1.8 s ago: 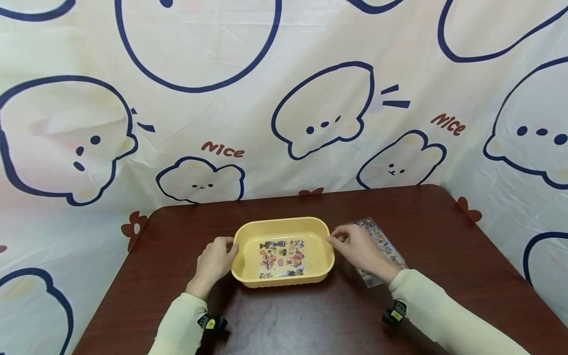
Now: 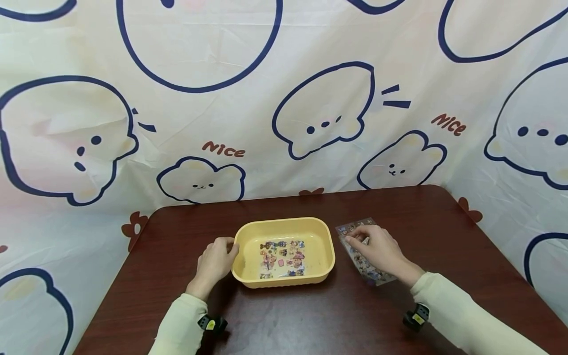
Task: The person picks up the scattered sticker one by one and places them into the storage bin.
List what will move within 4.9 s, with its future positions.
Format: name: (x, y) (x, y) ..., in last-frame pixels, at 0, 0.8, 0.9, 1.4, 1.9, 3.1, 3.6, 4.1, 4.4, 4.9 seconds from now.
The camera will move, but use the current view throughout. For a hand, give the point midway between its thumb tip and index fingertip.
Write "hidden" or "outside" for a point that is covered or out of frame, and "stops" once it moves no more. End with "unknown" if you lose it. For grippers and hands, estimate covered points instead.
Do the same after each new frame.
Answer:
right hand: (342, 238) (351, 240) (352, 241) (358, 242) (361, 243) (372, 246) (378, 247) (384, 253) stops

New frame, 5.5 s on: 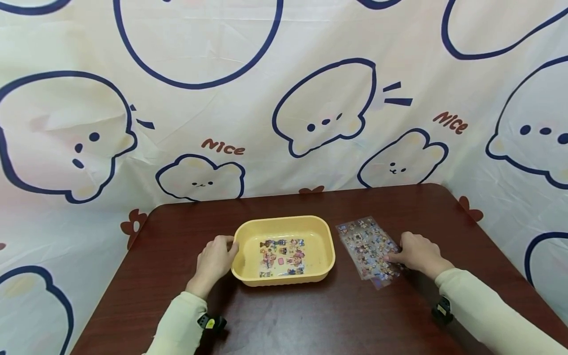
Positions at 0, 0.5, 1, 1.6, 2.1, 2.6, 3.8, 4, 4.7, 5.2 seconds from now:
clear cartoon sticker sheet: (377, 254) (377, 254) (382, 256) (384, 255) (386, 254) (388, 253) (385, 247) (384, 246) (378, 243) (372, 241)
right hand: (388, 259) (387, 252) (390, 253) (393, 249) (395, 248) (397, 246) (396, 241) (395, 240) (390, 239) (384, 238)

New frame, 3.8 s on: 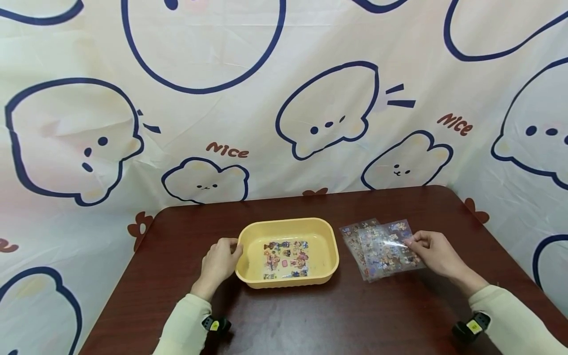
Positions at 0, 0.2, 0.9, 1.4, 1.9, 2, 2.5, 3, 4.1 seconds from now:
clear cartoon sticker sheet: (389, 249) (388, 248) (382, 245) (376, 243) (370, 244) (368, 244) (364, 246) (356, 243) (338, 244)
right hand: (400, 244) (400, 242) (394, 241) (388, 240) (382, 241) (381, 241) (377, 244) (367, 242) (348, 242)

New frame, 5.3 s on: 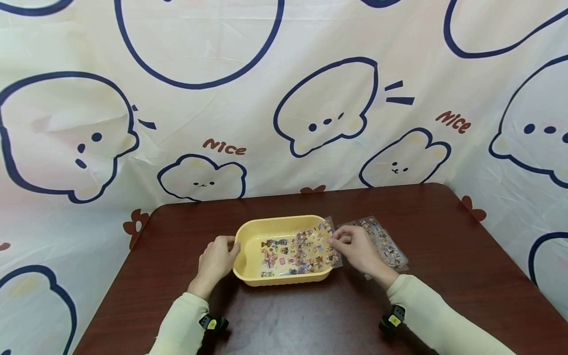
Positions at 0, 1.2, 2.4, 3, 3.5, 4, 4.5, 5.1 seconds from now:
clear cartoon sticker sheet: (314, 246) (299, 253) (284, 258) stops
right hand: (324, 242) (316, 240) (319, 242) (327, 238) (337, 235) (346, 233) (354, 231) (361, 231)

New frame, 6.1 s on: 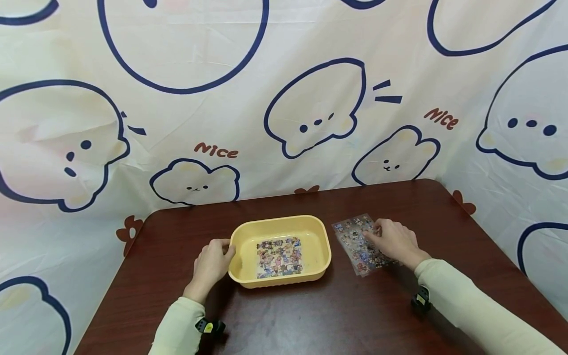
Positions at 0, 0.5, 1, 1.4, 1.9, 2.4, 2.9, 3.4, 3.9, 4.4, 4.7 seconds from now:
clear cartoon sticker sheet: (366, 245) (366, 245) (366, 245) (367, 244) (367, 245) (368, 245) (370, 246) (377, 251) (381, 254) (383, 252) (385, 250)
right hand: (363, 232) (369, 235) (371, 241) (373, 244) (374, 244) (375, 244) (375, 241) (382, 240) (388, 243) (390, 241) (391, 239)

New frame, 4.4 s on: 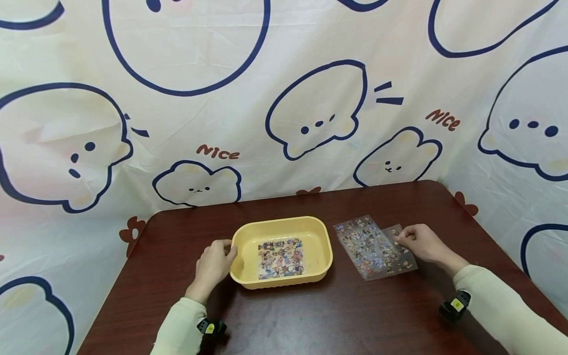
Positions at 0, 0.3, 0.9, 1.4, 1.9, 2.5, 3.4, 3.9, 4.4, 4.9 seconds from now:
clear cartoon sticker sheet: (384, 252) (387, 251) (389, 245) (387, 240) (386, 235) (381, 231) (370, 227) (359, 228) (350, 232) (344, 233)
right hand: (392, 242) (392, 240) (395, 236) (395, 232) (395, 227) (391, 222) (380, 220) (370, 220) (360, 224) (353, 225)

